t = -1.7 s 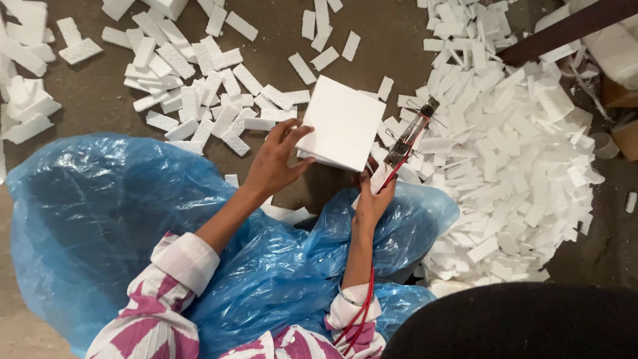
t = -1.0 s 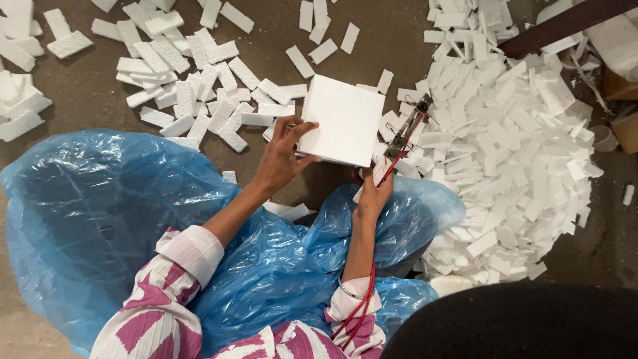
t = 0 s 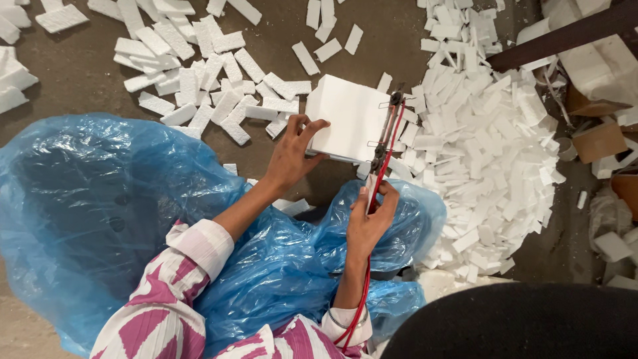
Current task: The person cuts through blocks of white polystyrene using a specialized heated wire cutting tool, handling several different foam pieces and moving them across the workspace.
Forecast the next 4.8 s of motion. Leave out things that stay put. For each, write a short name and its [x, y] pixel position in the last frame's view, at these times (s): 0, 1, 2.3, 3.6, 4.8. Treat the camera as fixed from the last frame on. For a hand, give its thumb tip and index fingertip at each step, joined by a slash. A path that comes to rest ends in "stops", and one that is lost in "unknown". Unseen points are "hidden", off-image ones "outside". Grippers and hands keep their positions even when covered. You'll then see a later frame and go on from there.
hot wire cutter with red cable: [382, 155] [343, 143] [417, 158] [424, 165] [408, 152]
left hand: [324, 157]/[325, 123] [324, 157]/[324, 122] [294, 103]/[280, 81] [311, 114]/[291, 86] [312, 132]/[298, 127]
right hand: [365, 188]/[375, 183] [327, 180]/[338, 176] [386, 175]/[393, 181] [389, 175]/[400, 182] [385, 183]/[395, 179]

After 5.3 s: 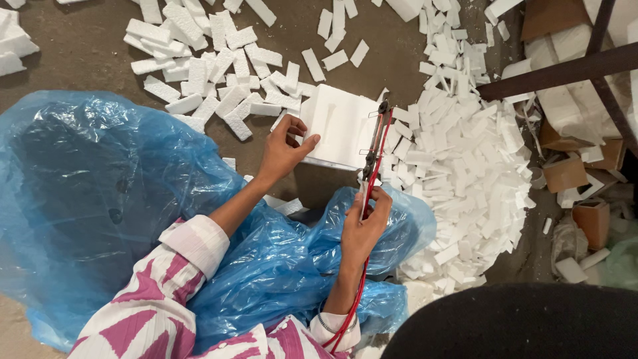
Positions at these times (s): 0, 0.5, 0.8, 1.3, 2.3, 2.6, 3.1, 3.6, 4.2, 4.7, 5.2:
hot wire cutter with red cable: [373, 160] [357, 158] [343, 151] [327, 149] [396, 154] [394, 151] [393, 158] [393, 161] [389, 151] [385, 154] [399, 152]
square white foam block: hidden hidden hidden hidden outside outside [319, 82] [336, 127] stops
left hand: [318, 138]/[303, 132] [314, 138]/[304, 128] [315, 139]/[306, 123] [315, 139]/[304, 123] outside outside [270, 119]/[270, 90] [307, 167]/[300, 140] [311, 167]/[309, 120] [312, 164]/[310, 121] [315, 162]/[310, 122]
right hand: [360, 194]/[366, 192] [343, 189]/[353, 184] [329, 185]/[339, 180] [315, 185]/[327, 176] [359, 170]/[379, 178] [354, 168]/[375, 173] [354, 171]/[374, 178] [360, 173]/[375, 176] [354, 172]/[375, 170] [352, 175]/[371, 171] [366, 170]/[381, 170]

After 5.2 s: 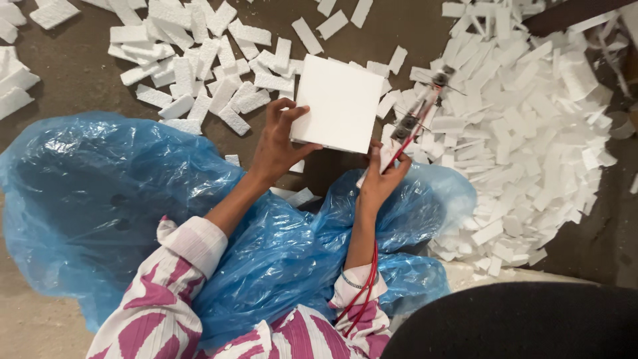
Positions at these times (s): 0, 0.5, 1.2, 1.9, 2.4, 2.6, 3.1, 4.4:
hot wire cutter with red cable: [410, 125] [374, 137] [358, 134] [330, 130] [319, 128] [325, 129] [415, 148] [362, 137]
square white foam block: [337, 104] [331, 102] [325, 102] [325, 102] [326, 103] [325, 101] [319, 120] [323, 110]
left hand: [319, 147]/[306, 106] [317, 145]/[304, 107] [316, 145]/[306, 108] [311, 145]/[302, 103] [312, 146]/[304, 105] [312, 144]/[302, 104] [290, 112]/[291, 86] [299, 115]/[284, 89]
right hand: [375, 149]/[392, 147] [358, 179]/[369, 171] [345, 173]/[358, 165] [316, 170]/[327, 162] [307, 170]/[318, 159] [310, 173]/[322, 161] [384, 166]/[395, 168] [351, 175]/[361, 169]

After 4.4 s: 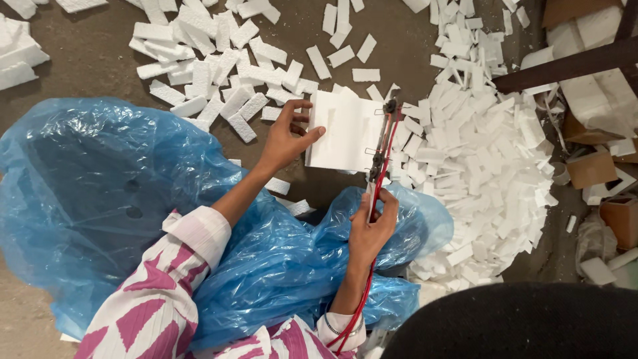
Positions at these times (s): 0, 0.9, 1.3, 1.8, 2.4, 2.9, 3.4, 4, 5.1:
hot wire cutter with red cable: [380, 160] [361, 157] [345, 154] [335, 155] [417, 159] [412, 146] [417, 149] [414, 143] [432, 158]
left hand: [322, 132]/[309, 105] [320, 130]/[311, 103] [321, 129]/[312, 103] [320, 130]/[311, 104] [64, 66]/[111, 5] [290, 59]/[290, 32] unknown
right hand: [366, 194]/[375, 190] [348, 193]/[359, 187] [334, 190]/[343, 185] [327, 194]/[338, 187] [372, 170]/[397, 175] [368, 161]/[394, 164] [373, 163]/[396, 167] [375, 156]/[393, 163] [390, 168]/[406, 176]

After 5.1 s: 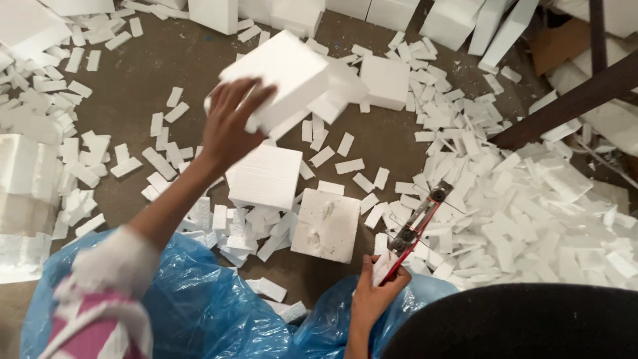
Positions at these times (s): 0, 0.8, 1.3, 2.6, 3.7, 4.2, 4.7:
hot wire cutter with red cable: [409, 235] [404, 237] [402, 234] [397, 231] [339, 249] [320, 247] [306, 246]
square white foam block: [276, 80] [339, 147] [321, 234] [319, 224] [312, 224] [314, 223] [319, 222]
left hand: [267, 125]/[273, 89] [299, 184]/[328, 160] [278, 258]/[290, 228] [309, 264]/[292, 226] stops
right hand: [366, 257]/[388, 262] [366, 257]/[389, 259] [366, 253]/[388, 255] [367, 259]/[383, 259] [331, 290]/[343, 280] [310, 288]/[321, 280] [300, 289]/[309, 279]

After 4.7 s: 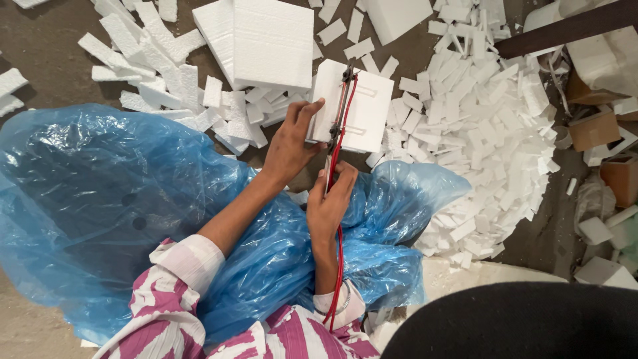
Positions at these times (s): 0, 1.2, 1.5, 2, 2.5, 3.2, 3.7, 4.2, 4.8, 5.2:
hot wire cutter with red cable: [337, 130] [419, 140] [414, 139] [413, 143] [383, 148] [367, 146] [352, 141] [334, 136] [428, 136] [415, 131]
square white foam block: [352, 106] [352, 119] [354, 116] [351, 114] [353, 111] [349, 112] [349, 113] [350, 109] [348, 112] [305, 104]
left hand: [324, 148]/[320, 98] [340, 162]/[332, 115] [356, 139]/[344, 105] [334, 154]/[328, 113] [335, 151]/[329, 113] [328, 150]/[326, 109] [327, 151]/[326, 111] [324, 151]/[325, 109] [331, 149]/[308, 104] [261, 105]/[254, 76]
right hand: [323, 171]/[335, 163] [387, 156]/[397, 161] [377, 157]/[395, 163] [385, 170]/[396, 171] [367, 183]/[376, 177] [350, 177]/[360, 174] [338, 176]/[347, 173] [322, 174]/[333, 167] [390, 158]/[402, 161] [374, 151]/[395, 157]

